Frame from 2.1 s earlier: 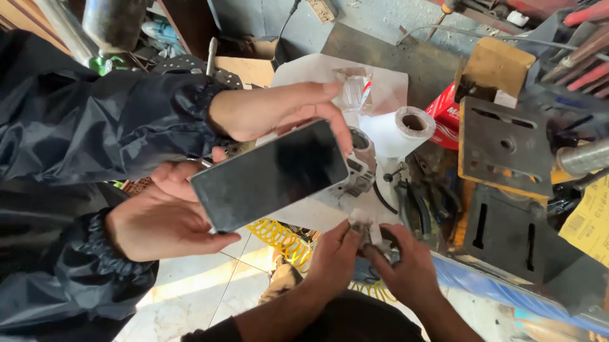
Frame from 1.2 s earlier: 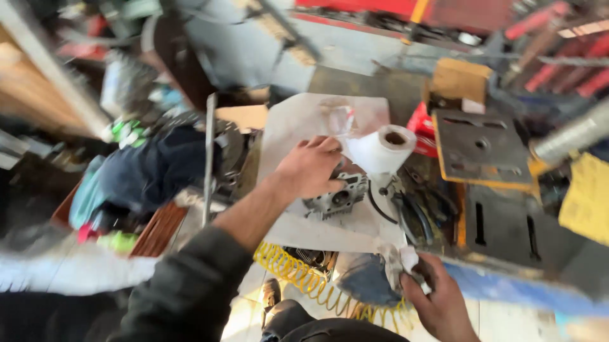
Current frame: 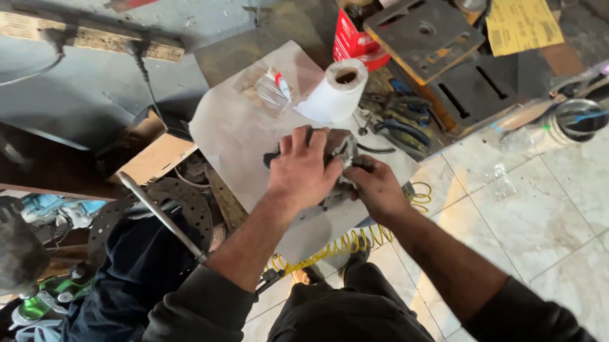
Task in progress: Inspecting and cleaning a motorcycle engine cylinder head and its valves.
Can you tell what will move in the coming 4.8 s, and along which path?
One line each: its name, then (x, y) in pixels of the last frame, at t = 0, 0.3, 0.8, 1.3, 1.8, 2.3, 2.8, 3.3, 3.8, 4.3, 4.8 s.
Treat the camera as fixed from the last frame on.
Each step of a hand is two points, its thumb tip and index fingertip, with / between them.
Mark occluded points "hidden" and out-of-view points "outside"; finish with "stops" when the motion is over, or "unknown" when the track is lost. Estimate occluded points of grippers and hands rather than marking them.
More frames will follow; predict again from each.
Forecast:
metal engine cylinder head: (336, 163) (333, 161) (329, 155) (329, 156) (331, 154) (333, 160) (332, 166) (333, 165) (329, 158) (323, 157) (321, 163)
crumpled dirty paper towel: (348, 165) (348, 166) (347, 167) (346, 168) (365, 177) (382, 185) (383, 188) (346, 175) (378, 186) (407, 195) (397, 195)
left hand: (340, 164)/(324, 129) (339, 164)/(324, 128) (336, 162)/(321, 128) (336, 162)/(319, 126) (336, 164)/(320, 128) (335, 165)/(321, 130) (333, 165)/(322, 131) (329, 167)/(322, 132) (328, 164)/(322, 127) (311, 194)/(273, 172) (318, 194)/(266, 168)
right hand: (347, 172)/(344, 170) (353, 181)/(349, 172) (348, 174)/(350, 169) (342, 171)/(339, 168) (355, 171)/(356, 168) (391, 185)/(380, 180) (393, 189)/(382, 188) (352, 188)/(346, 172) (362, 179)/(353, 174) (415, 204)/(406, 187) (410, 195)/(398, 195)

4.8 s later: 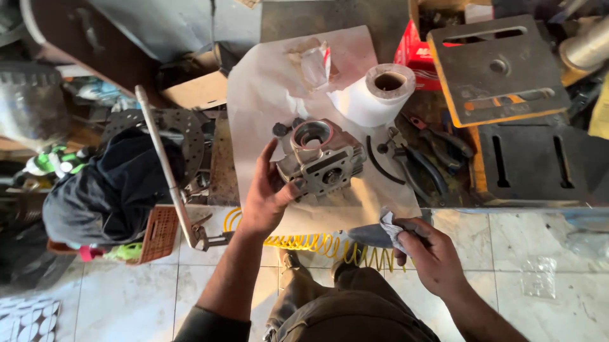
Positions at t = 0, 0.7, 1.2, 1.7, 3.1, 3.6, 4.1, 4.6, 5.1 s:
crumpled dirty paper towel: (391, 228) (350, 175) (346, 170) (389, 250) (327, 238) (301, 261) (295, 270) (283, 240) (259, 213)
steel engine valve: hidden hidden hidden hidden (364, 257) (331, 248) (332, 235) (321, 233) (311, 232)
left hand: (299, 187)/(272, 141) (295, 184)/(286, 134) (304, 181)/(289, 131) (315, 245)/(302, 232) (318, 274)/(304, 262) (273, 282)/(266, 266) (249, 284)/(251, 246) (246, 262)/(259, 240) (251, 264)/(243, 229)
right hand: (404, 235)/(392, 229) (342, 193)/(350, 177) (342, 186)/(345, 173) (373, 262)/(392, 246) (353, 264)/(349, 240) (319, 260)/(313, 252) (318, 247)/(314, 237) (312, 239)/(307, 216) (306, 244)/(297, 238)

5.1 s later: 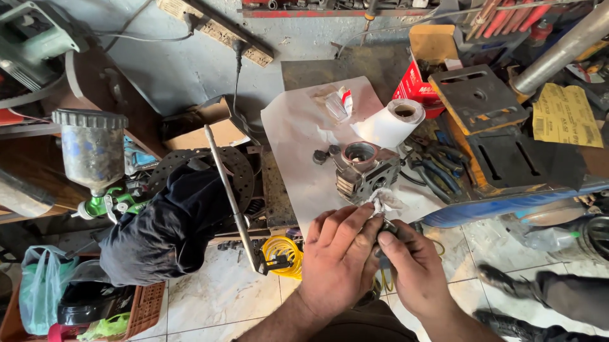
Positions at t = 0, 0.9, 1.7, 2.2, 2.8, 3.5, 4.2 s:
crumpled dirty paper towel: (383, 203) (382, 256) (383, 273) (379, 269) (379, 293) (370, 289) (373, 288)
steel engine valve: (389, 228) (397, 260) (403, 275) (411, 267) (405, 293) (389, 289) (401, 289)
left hand: (373, 250)/(378, 215) (367, 262)/(373, 237) (382, 273)/(390, 263) (376, 280)/(385, 258) (376, 290)/(389, 280) (359, 280)/(375, 273) (365, 284)/(378, 280)
right hand: (388, 239)/(376, 236) (397, 276)/(403, 263) (411, 289)/(401, 275) (409, 282)/(406, 281) (433, 293)/(407, 313) (396, 298)/(401, 292) (425, 274)/(387, 284)

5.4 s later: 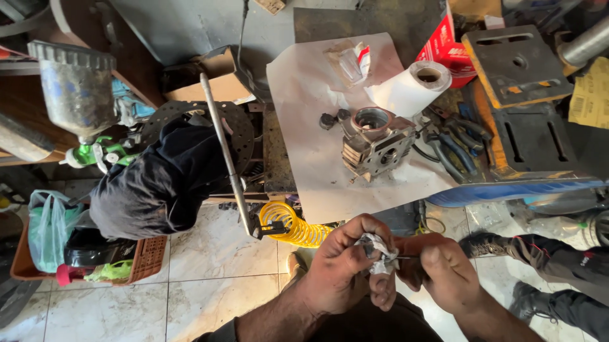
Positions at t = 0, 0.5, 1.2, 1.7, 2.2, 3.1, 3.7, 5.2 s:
crumpled dirty paper towel: (378, 254) (377, 251) (391, 209) (400, 205) (406, 255) (410, 297) (412, 302) (386, 239)
steel engine valve: (404, 257) (399, 255) (387, 200) (389, 197) (442, 223) (460, 262) (471, 281) hidden
left hand: (373, 249)/(385, 247) (367, 246)/(385, 242) (374, 235)/(386, 193) (389, 222)/(404, 197) (382, 267)/(409, 226) (378, 296)/(404, 261) (392, 302)/(412, 263) (380, 262)/(378, 221)
right hand: (432, 252)/(398, 262) (421, 257)/(411, 265) (407, 222)/(395, 229) (406, 221)/(395, 220) (470, 240)/(492, 228) (473, 281)/(503, 258) (478, 299)/(506, 280) (455, 171)/(455, 165)

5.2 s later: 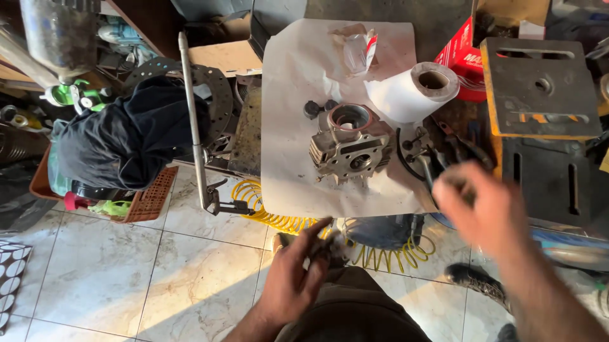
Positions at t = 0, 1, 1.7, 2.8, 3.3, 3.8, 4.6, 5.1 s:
metal engine cylinder head: (350, 142) (362, 142) (364, 139) (365, 134) (365, 130) (365, 134) (358, 138) (348, 140)
crumpled dirty paper towel: (333, 244) (361, 166) (363, 168) hidden (357, 161) (357, 157) (365, 204) (347, 221)
left hand: (319, 266)/(331, 224) (357, 138)/(366, 104) (354, 141)/(360, 115) (354, 137)/(358, 112) (354, 137)/(361, 112) (354, 135)/(361, 111) (343, 133)/(358, 99) (339, 221)/(339, 224)
right hand: (433, 190)/(437, 183) (363, 179)/(371, 168) (363, 179)/(376, 170) (368, 171)/(354, 161) (363, 161)/(359, 160) (356, 164)/(352, 152) (369, 222)/(362, 216) (348, 244)/(362, 215)

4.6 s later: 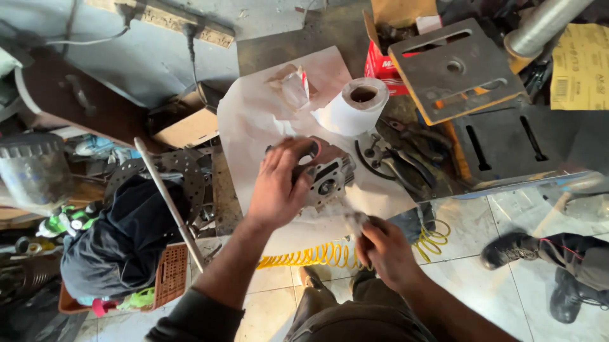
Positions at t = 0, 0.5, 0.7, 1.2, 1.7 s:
crumpled dirty paper towel: (356, 223) (342, 247) (349, 230) (363, 228) (377, 225)
left hand: (305, 174)/(306, 142) (336, 249)/(338, 251) (333, 237)/(336, 237) (324, 176)/(316, 151) (327, 179)/(317, 157)
right hand: (365, 239)/(357, 235) (349, 269)/(352, 238) (348, 240)/(349, 220) (324, 204)/(332, 198) (384, 228)/(374, 232)

